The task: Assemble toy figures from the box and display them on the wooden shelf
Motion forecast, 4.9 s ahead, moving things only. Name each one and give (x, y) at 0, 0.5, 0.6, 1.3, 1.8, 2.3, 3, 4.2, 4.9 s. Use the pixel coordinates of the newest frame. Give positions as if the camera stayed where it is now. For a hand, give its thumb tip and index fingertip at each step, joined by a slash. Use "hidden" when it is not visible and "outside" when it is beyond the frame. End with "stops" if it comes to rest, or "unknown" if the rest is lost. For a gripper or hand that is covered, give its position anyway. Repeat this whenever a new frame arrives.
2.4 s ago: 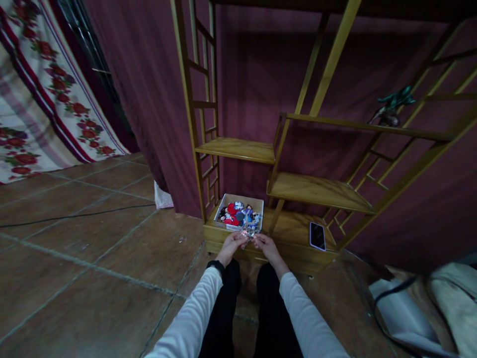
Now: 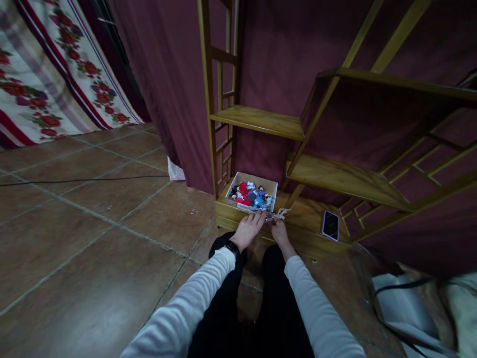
silver robot toy figure: (274, 217) (264, 213) (262, 213) (259, 214) (258, 211) (255, 215) (259, 214) (265, 212) (262, 211)
left hand: (257, 225)/(267, 213) (257, 222)/(260, 209) (258, 220)/(258, 209) (257, 214)/(256, 213) (255, 217)/(251, 212) (256, 216)/(254, 216) (261, 219)/(261, 220) stops

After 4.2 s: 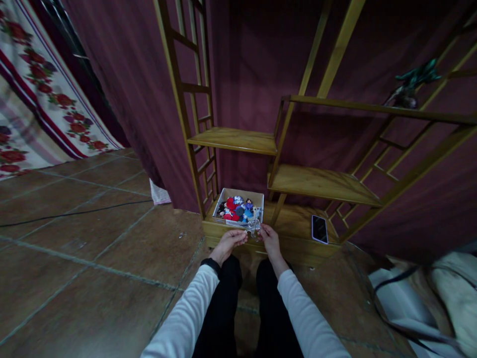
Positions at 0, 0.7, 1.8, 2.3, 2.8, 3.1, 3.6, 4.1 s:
right hand: (261, 229)/(259, 225) (251, 233)/(250, 229) (252, 233)/(250, 230) stops

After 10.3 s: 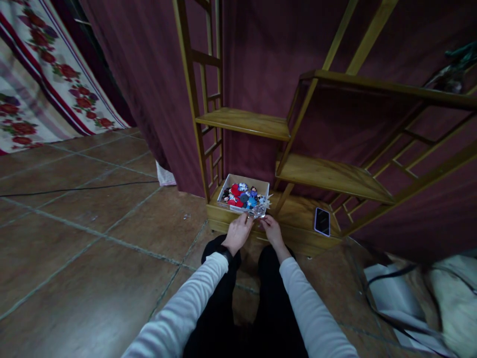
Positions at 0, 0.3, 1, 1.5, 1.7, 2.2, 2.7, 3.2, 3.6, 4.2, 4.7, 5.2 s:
silver robot toy figure: (259, 211) (259, 210) (254, 214) (252, 218) (253, 218) (257, 223) (260, 235) (264, 231) stops
left hand: (252, 225)/(255, 219) (251, 225)/(255, 219) (248, 217)/(248, 211) (246, 219)/(247, 218) (247, 220)/(247, 220) (253, 226)/(252, 223) (259, 232)/(259, 225) (259, 237)/(259, 229) (255, 236)/(256, 231) (258, 240)/(260, 234) (269, 248)/(271, 244) (266, 242)/(265, 235)
right hand: (261, 221)/(260, 220) (261, 221)/(260, 220) (259, 222)/(257, 220) (259, 224)/(256, 220) (260, 226)/(257, 222) (268, 235)/(262, 229) (270, 250)/(266, 242) (277, 253)/(271, 245) (280, 250)/(275, 241) (281, 242)/(275, 234) (274, 242)/(268, 236) (279, 240)/(272, 231)

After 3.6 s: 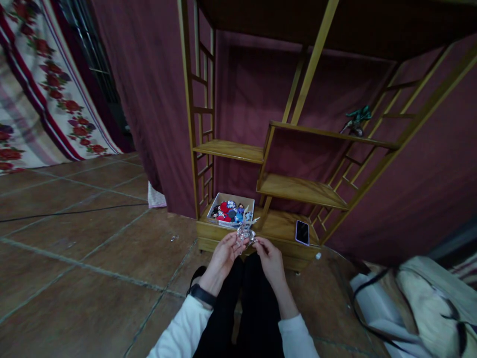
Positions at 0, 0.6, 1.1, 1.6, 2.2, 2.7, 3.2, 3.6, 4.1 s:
left hand: (238, 237)/(239, 233) (240, 238)/(242, 235) (249, 244)/(251, 242) (247, 240)/(247, 236) (245, 240)/(244, 236) (245, 238)/(245, 234) (242, 234)/(245, 230) (245, 234)/(244, 229) (246, 232)/(247, 231)

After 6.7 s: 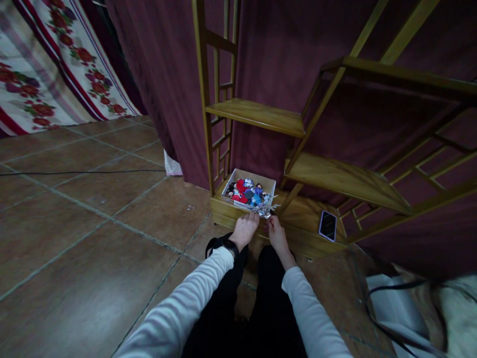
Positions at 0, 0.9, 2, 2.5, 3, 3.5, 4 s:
right hand: (269, 222)/(266, 222) (267, 227)/(264, 224) (261, 228)/(258, 223) (262, 227)/(259, 223) (263, 227)/(260, 223) (267, 224)/(263, 224) (267, 224)/(264, 221)

